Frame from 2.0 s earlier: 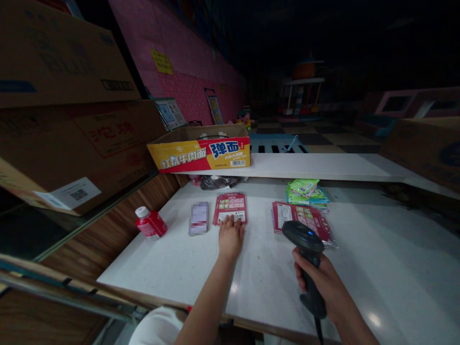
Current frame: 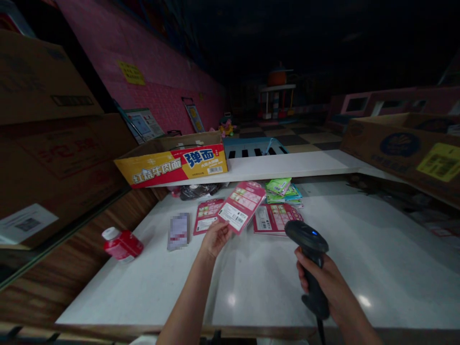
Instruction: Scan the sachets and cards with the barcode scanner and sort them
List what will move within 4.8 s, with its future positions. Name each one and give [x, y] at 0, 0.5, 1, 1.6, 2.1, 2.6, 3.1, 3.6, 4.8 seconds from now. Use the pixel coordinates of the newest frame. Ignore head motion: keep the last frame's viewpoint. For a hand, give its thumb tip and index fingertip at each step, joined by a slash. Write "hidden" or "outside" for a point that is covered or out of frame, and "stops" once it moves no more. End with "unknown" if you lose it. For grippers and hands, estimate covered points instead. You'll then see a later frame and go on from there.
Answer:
black barcode scanner: [310, 250] [269, 244] [262, 242] [269, 247] [277, 247] [278, 250] [293, 249] [323, 250] [273, 243]
red card packet: [242, 206] [211, 208] [210, 208] [202, 217] stops
red card packet: [277, 218] [277, 218] [277, 218] [277, 218] [277, 218] [277, 218] [277, 218] [277, 217] [213, 207]
left hand: [230, 223]/[228, 217] [225, 227]/[219, 220] [225, 228]/[220, 220] [211, 225]/[212, 228] [219, 232]/[221, 234] [219, 235]/[221, 229] [219, 235]/[220, 228] [258, 216]/[249, 212] [220, 227]/[214, 221]
right hand: [294, 251]/[297, 257] [257, 247]/[262, 251] [249, 243]/[256, 247] [254, 249]/[261, 254] [263, 250]/[268, 255] [263, 254]/[268, 259] [278, 252]/[283, 257] [308, 249]/[310, 256] [259, 245]/[265, 248]

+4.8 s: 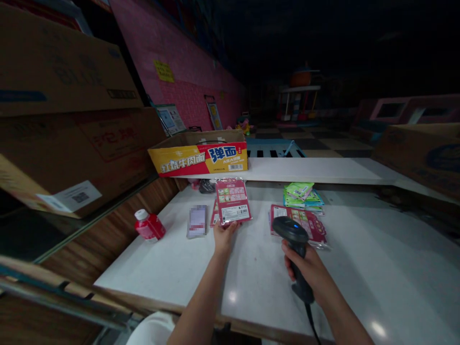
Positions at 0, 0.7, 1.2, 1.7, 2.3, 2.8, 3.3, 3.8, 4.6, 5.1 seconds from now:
black barcode scanner: [295, 244] [276, 240] [283, 245] [297, 247] [300, 254] [334, 259] [349, 265] [339, 259] [289, 245] [286, 245]
red card packet: [233, 201] [232, 201] [226, 209] stops
red card packet: [300, 221] [300, 221] [300, 221] [300, 221] [300, 221] [300, 221] [299, 220] [277, 214] [241, 203] [239, 203]
left hand: [238, 221]/[232, 215] [237, 222]/[233, 218] [230, 219]/[227, 217] [229, 222]/[230, 226] [234, 228]/[236, 221] [254, 224]/[257, 221] [274, 219]/[266, 212] unknown
right hand: [281, 244]/[284, 247] [263, 239]/[269, 246] [270, 244]/[275, 249] [281, 249]/[284, 256] [284, 256]/[287, 263] [318, 256]/[319, 261] [332, 260]/[332, 268] [321, 257]/[322, 264] [277, 243]/[281, 249] [273, 244]/[277, 251]

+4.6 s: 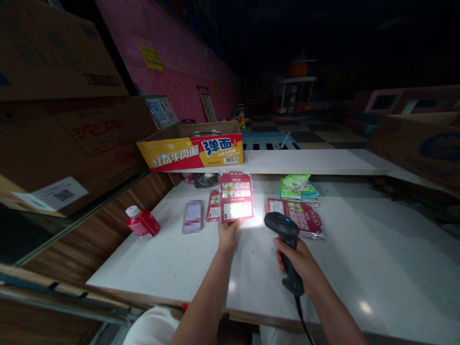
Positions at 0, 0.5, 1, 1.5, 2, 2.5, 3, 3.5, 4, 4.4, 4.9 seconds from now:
black barcode scanner: [286, 238] [283, 237] [286, 240] [298, 243] [303, 246] [326, 250] [346, 254] [335, 249] [295, 242] [278, 234] [277, 235]
red card packet: [236, 196] [235, 196] [224, 204] [223, 204] [223, 204] [223, 204] [223, 204] [223, 204] [223, 204] [223, 204] hidden
red card packet: [296, 216] [296, 216] [296, 216] [296, 216] [296, 216] [296, 216] [294, 212] [274, 212] [230, 196] stops
left hand: [244, 218]/[238, 209] [242, 218]/[238, 211] [231, 214]/[228, 210] [228, 218]/[229, 222] [230, 220]/[231, 213] [242, 220]/[245, 215] [272, 210]/[262, 206] [251, 210]/[249, 210] [238, 217]/[231, 210] [238, 218]/[233, 211] [234, 217]/[230, 211]
right hand: [274, 237]/[278, 242] [270, 237]/[274, 244] [273, 238]/[277, 243] [282, 242]/[286, 250] [287, 248]/[291, 254] [310, 247]/[313, 255] [329, 249]/[330, 259] [319, 247]/[320, 254] [282, 241]/[284, 246] [265, 234]/[270, 239] [264, 234]/[269, 240]

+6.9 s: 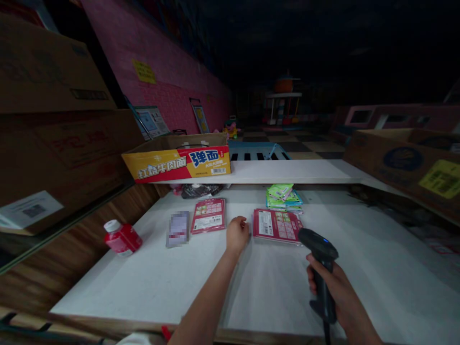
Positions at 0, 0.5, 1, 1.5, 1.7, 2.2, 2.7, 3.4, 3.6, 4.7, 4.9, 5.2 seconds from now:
black barcode scanner: [321, 259] [327, 259] [317, 257] [267, 249] [261, 249] [259, 250] [268, 252] [273, 257] [279, 258] [321, 258] [315, 257] [286, 254]
red card packet: [277, 224] [278, 224] [257, 217] [214, 208] [214, 209] [209, 210] [205, 216] stops
red card packet: hidden hidden [278, 228] [278, 228] [278, 228] [278, 228] [278, 228] [278, 228] [278, 228] [257, 216] [254, 214] [218, 208]
left hand: [246, 224]/[246, 221] [255, 223]/[249, 218] [239, 225]/[239, 221] [223, 230]/[220, 224] [224, 230]/[222, 227] [219, 229]/[216, 224] [211, 226]/[213, 231] [218, 236]/[218, 228] [217, 237]/[219, 228] unknown
right hand: [305, 255]/[309, 262] [312, 254]/[315, 263] [301, 254]/[304, 260] [254, 249]/[258, 254] [248, 248]/[254, 254] [247, 249]/[252, 255] [254, 253]/[260, 257] [259, 257]/[264, 264] [266, 257]/[271, 265] [306, 253]/[309, 260] [299, 254]/[302, 260] [273, 254]/[277, 260]

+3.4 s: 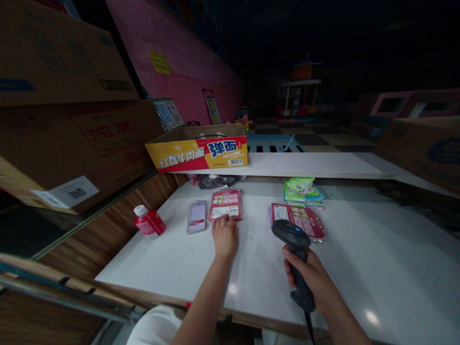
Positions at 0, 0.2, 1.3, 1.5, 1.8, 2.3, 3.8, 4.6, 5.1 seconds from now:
black barcode scanner: [296, 248] [302, 250] [349, 253] [342, 252] [310, 246] [285, 242] [303, 247] [322, 246] [338, 238]
red card packet: [298, 219] [298, 219] [279, 208] [275, 205] [238, 198] [235, 200] [231, 204] stops
right hand: [282, 247]/[285, 254] [289, 248]/[292, 256] [332, 248]/[333, 255] [325, 248]/[326, 254] [297, 245]/[298, 252] [272, 241]/[277, 247] [288, 247]/[291, 253] [312, 241]/[309, 245] [336, 235]/[325, 238]

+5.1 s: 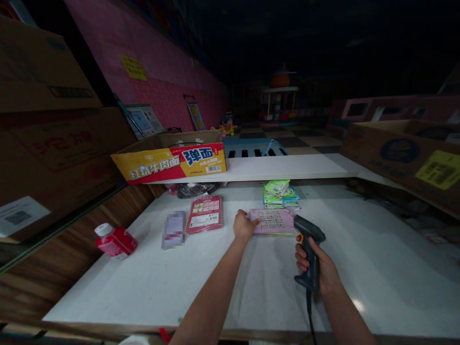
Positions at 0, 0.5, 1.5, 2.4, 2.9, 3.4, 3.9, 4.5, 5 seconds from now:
black barcode scanner: [310, 241] [309, 241] [269, 257] [276, 259] [275, 261] [279, 260] [305, 254] [310, 256] [294, 252]
light pink card packet: [273, 221] [266, 224] [222, 209] [200, 217] [198, 218] [201, 215] stops
light blue card packet: hidden [276, 223] [276, 223] [276, 223] [276, 223] [276, 223] [276, 223] [266, 223] [223, 207]
left hand: [259, 220]/[248, 216] [248, 220]/[244, 222] [228, 229]/[224, 225] [206, 226]/[203, 226] [212, 233]/[211, 226] [216, 236]/[213, 223] [246, 224]/[249, 221] [250, 220]/[244, 217] [225, 224]/[222, 222]
right hand: [308, 238]/[299, 241] [307, 238]/[299, 241] [256, 258]/[262, 263] [263, 261]/[269, 267] [261, 264]/[267, 271] [266, 263]/[272, 270] [292, 253]/[296, 262] [297, 253]/[301, 264] [280, 253]/[284, 260]

